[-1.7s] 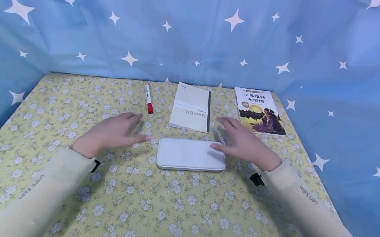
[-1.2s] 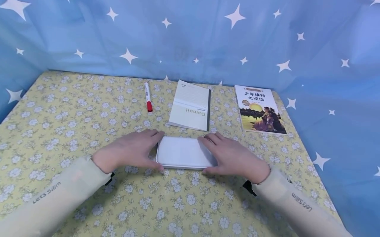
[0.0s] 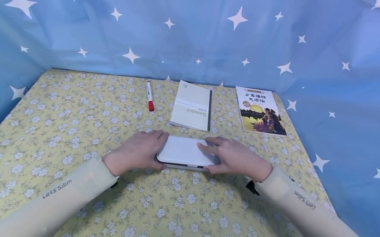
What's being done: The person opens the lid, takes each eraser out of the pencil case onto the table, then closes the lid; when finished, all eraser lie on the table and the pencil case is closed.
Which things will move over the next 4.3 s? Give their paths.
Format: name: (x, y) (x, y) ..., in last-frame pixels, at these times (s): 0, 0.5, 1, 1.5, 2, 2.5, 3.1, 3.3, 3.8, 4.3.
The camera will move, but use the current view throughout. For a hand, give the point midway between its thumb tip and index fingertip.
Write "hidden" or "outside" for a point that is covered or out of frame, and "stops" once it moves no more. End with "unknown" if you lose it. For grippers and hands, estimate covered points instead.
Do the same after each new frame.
white pencil case: (189, 153) (190, 152) (192, 152) (193, 144) stops
left hand: (171, 154) (171, 151) (168, 148) stops
right hand: (206, 157) (209, 155) (225, 145) (230, 123) (229, 119) (228, 121) (231, 121) (221, 128) (205, 145) (207, 144)

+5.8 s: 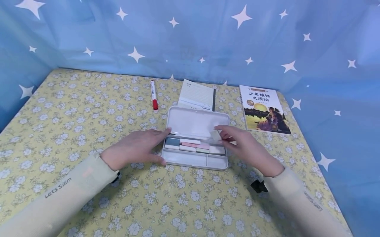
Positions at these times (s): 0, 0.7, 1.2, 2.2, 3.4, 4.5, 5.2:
light gray eraser: (216, 136) (237, 134) (239, 141) (239, 141) hidden hidden hidden
right hand: (222, 136) (243, 134) (246, 141) (244, 141) (221, 150) (219, 149) (227, 144)

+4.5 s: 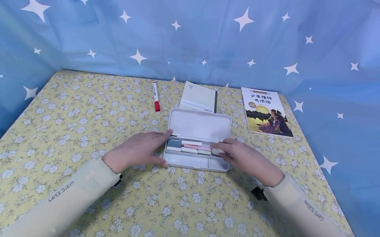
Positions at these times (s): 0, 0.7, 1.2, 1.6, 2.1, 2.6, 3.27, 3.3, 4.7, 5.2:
white eraser: (217, 151) (224, 149) (245, 143) (256, 146) stops
right hand: (221, 151) (228, 146) (250, 140) (263, 141) (265, 142) (263, 141) (263, 140) (263, 140) (207, 151) (206, 148)

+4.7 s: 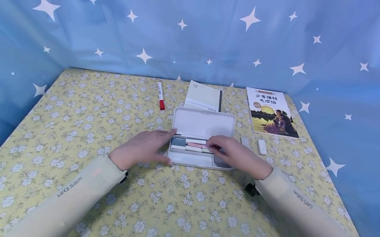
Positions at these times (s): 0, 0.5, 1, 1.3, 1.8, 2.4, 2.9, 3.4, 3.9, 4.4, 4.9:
lilac pink eraser: (207, 146) (206, 146) (208, 146) (210, 144) (225, 143) (254, 145) (276, 148) (280, 152) stops
right hand: (211, 150) (210, 148) (212, 148) (214, 144) (230, 142) (260, 142) (283, 145) (287, 149) (286, 149) (285, 148) (286, 144)

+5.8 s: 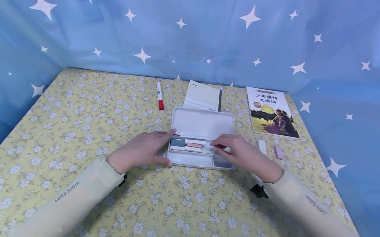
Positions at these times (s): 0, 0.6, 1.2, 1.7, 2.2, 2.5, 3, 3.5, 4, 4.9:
pale green eraser: (207, 151) (207, 151) (205, 151) (205, 151) (206, 150) (208, 149) (227, 145) (257, 144) (283, 146) (291, 153)
right hand: (217, 149) (208, 153) (209, 153) (209, 154) (211, 151) (212, 148) (231, 142) (261, 140) (289, 143) (296, 150)

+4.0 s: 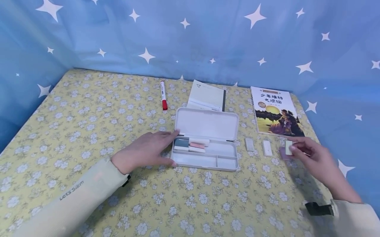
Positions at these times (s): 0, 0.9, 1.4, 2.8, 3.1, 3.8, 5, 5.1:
pale green eraser: (289, 147) (298, 154) stops
right hand: (296, 144) (303, 151) (303, 151) (232, 142) (218, 143) (205, 144) (199, 145) (198, 145)

